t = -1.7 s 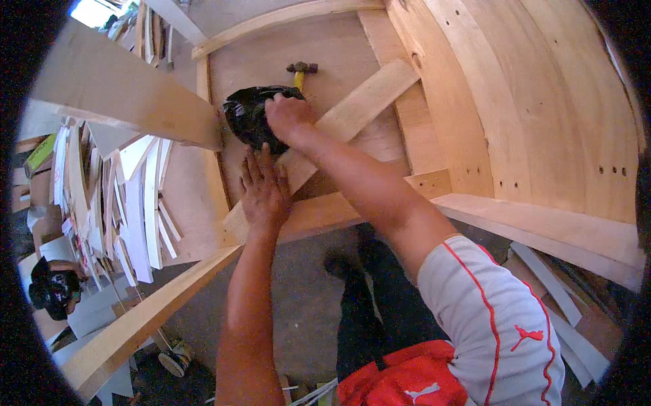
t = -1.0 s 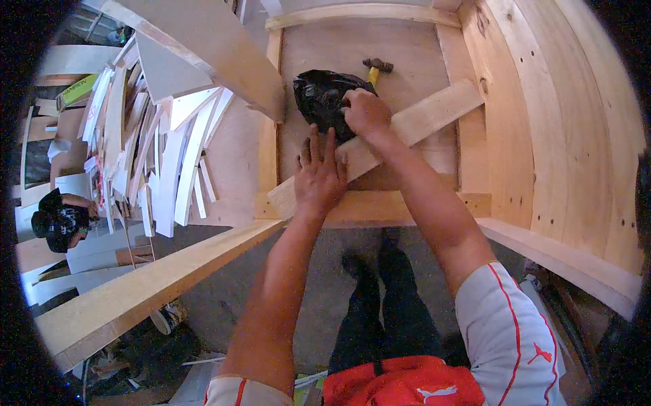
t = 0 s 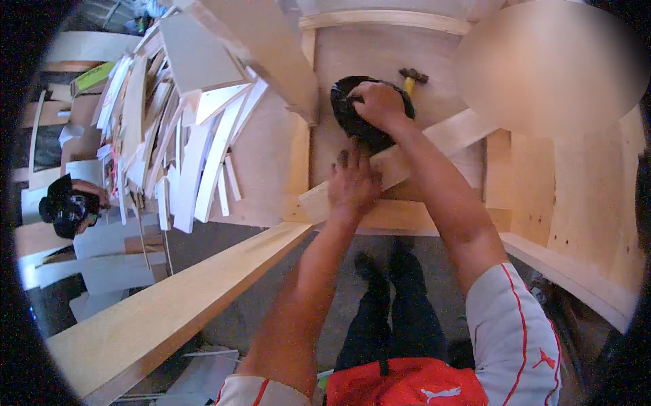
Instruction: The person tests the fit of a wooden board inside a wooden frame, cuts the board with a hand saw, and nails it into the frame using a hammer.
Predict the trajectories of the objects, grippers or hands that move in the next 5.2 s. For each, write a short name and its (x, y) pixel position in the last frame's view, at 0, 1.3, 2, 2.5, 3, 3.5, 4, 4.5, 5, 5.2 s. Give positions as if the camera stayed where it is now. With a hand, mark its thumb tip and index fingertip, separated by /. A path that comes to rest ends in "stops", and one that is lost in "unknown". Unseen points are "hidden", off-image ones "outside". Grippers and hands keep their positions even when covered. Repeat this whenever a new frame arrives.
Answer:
right hand: (356, 100)/(352, 94) (385, 103)/(382, 100) (384, 99)/(384, 98) (380, 92)/(383, 93) (381, 94)/(383, 95) (407, 86)/(408, 86) (380, 105)/(381, 101) (387, 124)/(381, 117) (382, 116)/(382, 105) (378, 125)/(379, 113)

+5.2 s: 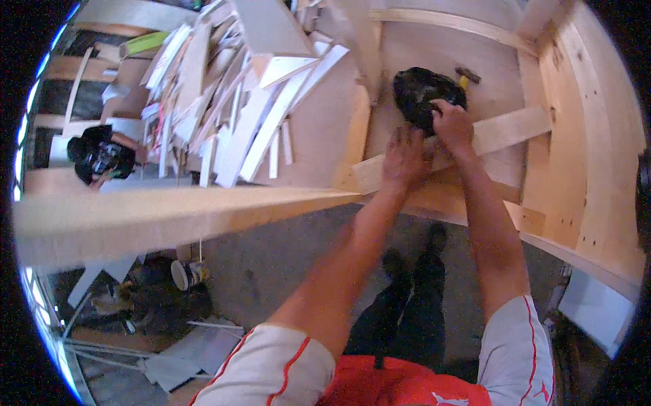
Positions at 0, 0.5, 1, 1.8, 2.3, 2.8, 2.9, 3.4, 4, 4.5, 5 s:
small metal nail: hidden hidden hidden (446, 104) (517, 110) (521, 115) (520, 115) (542, 112) stops
left hand: (429, 152)/(417, 131) (424, 158)/(419, 143) (430, 157)/(422, 144) (427, 152)/(420, 138) (426, 154)/(423, 138) (523, 92)/(523, 97) (517, 91)/(520, 98) (528, 114)/(528, 105) (536, 110)/(533, 102) (536, 108)/(536, 103) (535, 108)/(534, 107)
right hand: (434, 111)/(436, 100) (436, 116)/(436, 115) (434, 116)/(434, 114) (444, 99)/(439, 101) (518, 107)/(520, 109) (522, 112)/(524, 116) (525, 114)/(526, 118) (545, 112)/(545, 114) (543, 110)/(544, 110) stops

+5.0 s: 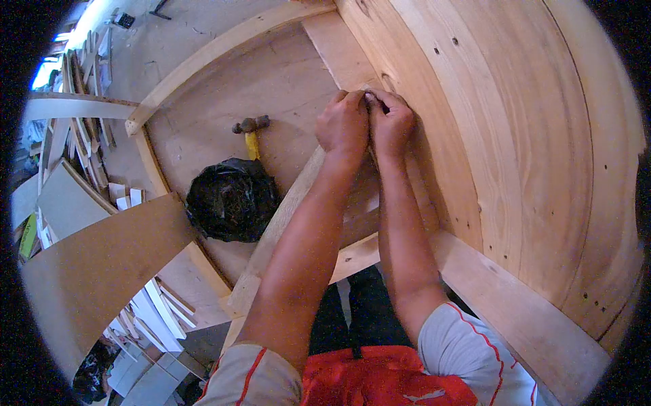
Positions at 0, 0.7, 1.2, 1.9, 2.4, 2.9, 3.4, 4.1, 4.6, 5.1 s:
light wooden board: (301, 189) (301, 189) (301, 189) (301, 189) (301, 189) (301, 189) (301, 189) (300, 194) (291, 207) (282, 193)
yellow-handled hammer: (251, 145) (251, 145) (251, 145) (251, 145) (251, 145) (251, 145) (269, 122) (314, 191) (311, 188) (306, 186)
small metal nail: (366, 94) (365, 93) (365, 91) hidden hidden (235, 163) (261, 192) (250, 202) (275, 305) (243, 330)
left hand: (358, 100)/(358, 97) (362, 102)/(360, 99) (360, 102)/(360, 98) (362, 101)/(356, 97) (357, 102)/(352, 97) (236, 162)/(240, 163) (263, 194)/(262, 196) (254, 202)/(253, 206) (278, 306)/(274, 307) (247, 332)/(247, 332)
right hand: (370, 96)/(371, 89) (373, 98)/(379, 90) (379, 99)/(385, 95) (294, 108)/(301, 98) (276, 94)/(286, 77) (271, 127)/(287, 124) (264, 98)/(277, 102) (297, 214)/(316, 198) (293, 220)/(317, 195) (295, 220)/(310, 186)

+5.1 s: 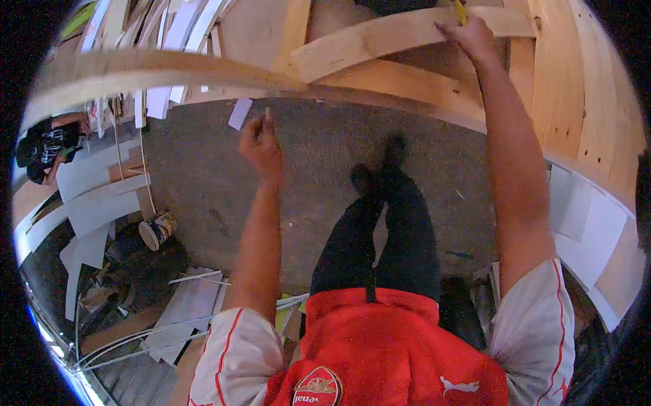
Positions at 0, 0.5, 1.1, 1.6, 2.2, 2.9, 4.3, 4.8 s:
light wooden board: (409, 29) (416, 25) (418, 25) (422, 27) (402, 34) (430, 28) (426, 29) (435, 27)
yellow-handled hammer: (461, 13) (459, 12) hidden hidden (354, 168) (340, 162) (357, 118) (389, 32)
small metal nail: (264, 113) (231, 97) hidden hidden hidden hidden hidden hidden
left hand: (266, 117)/(265, 120) (237, 98)/(236, 97) (313, 66)/(327, 61) (320, 67)/(324, 68) (319, 68)/(320, 67) (316, 64)/(319, 64) (319, 73)/(313, 72) (321, 63)/(325, 57)
right hand: (436, 24)/(456, 22) (441, 23)/(455, 3) (441, 18)/(453, 13) (452, 25)/(464, 27) (342, 172)/(354, 167) (326, 172)/(347, 161) (339, 138)/(358, 130) (383, 53)/(398, 46)

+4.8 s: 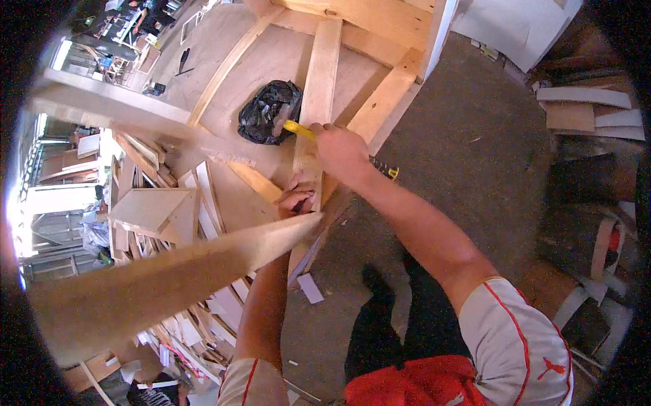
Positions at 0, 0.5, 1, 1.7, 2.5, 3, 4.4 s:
light wooden board: (319, 99) (315, 114) (315, 114) (324, 102) (351, 152) (379, 358) outside
yellow-handled hammer: (309, 135) (286, 93) (278, 87) stops
left hand: (309, 195)/(306, 190) (311, 198)/(309, 194) (313, 200)/(310, 194) (276, 109)/(266, 110) (334, 247)/(341, 242) (363, 367)/(361, 355) outside
right hand: (322, 147)/(321, 134) (297, 89)/(293, 88) (296, 84)/(297, 61) (328, 83)/(333, 62) (373, 171)/(374, 135) (414, 344)/(415, 308) outside

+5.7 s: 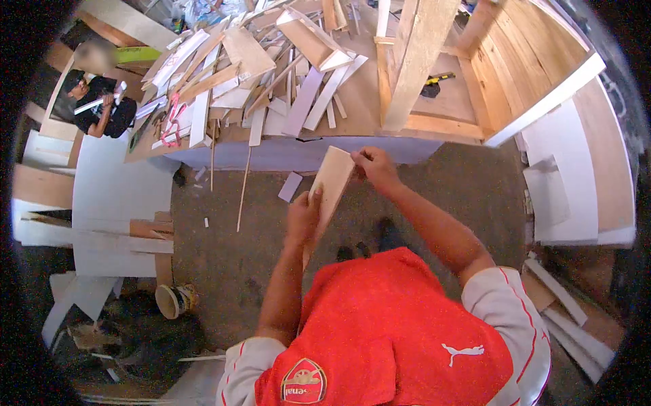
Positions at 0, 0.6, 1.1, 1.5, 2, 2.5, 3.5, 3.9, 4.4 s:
light wooden board: (325, 201) (267, 214) (174, 249) (150, 256) (149, 254) (151, 246) (164, 170) (167, 164) (154, 179)
hand saw with green handle: hidden (139, 131) (139, 131) (139, 131) (139, 131) (139, 131) (139, 131) (178, 134) (167, 127)
left hand: (320, 189)/(313, 203) (257, 205)/(262, 215) (161, 244)/(173, 252) (141, 247)/(152, 254) (138, 242)/(151, 248) (140, 228)/(151, 236) (158, 149)/(164, 162) (161, 145)/(165, 158) (146, 159)/(150, 172)
right hand: (354, 152)/(355, 162) (274, 160)/(276, 166) (171, 214)/(175, 215) (139, 223)/(143, 226) (137, 219)/(141, 222) (141, 204)/(146, 209) (164, 126)/(170, 129) (177, 122)/(178, 113) (159, 121)/(162, 115)

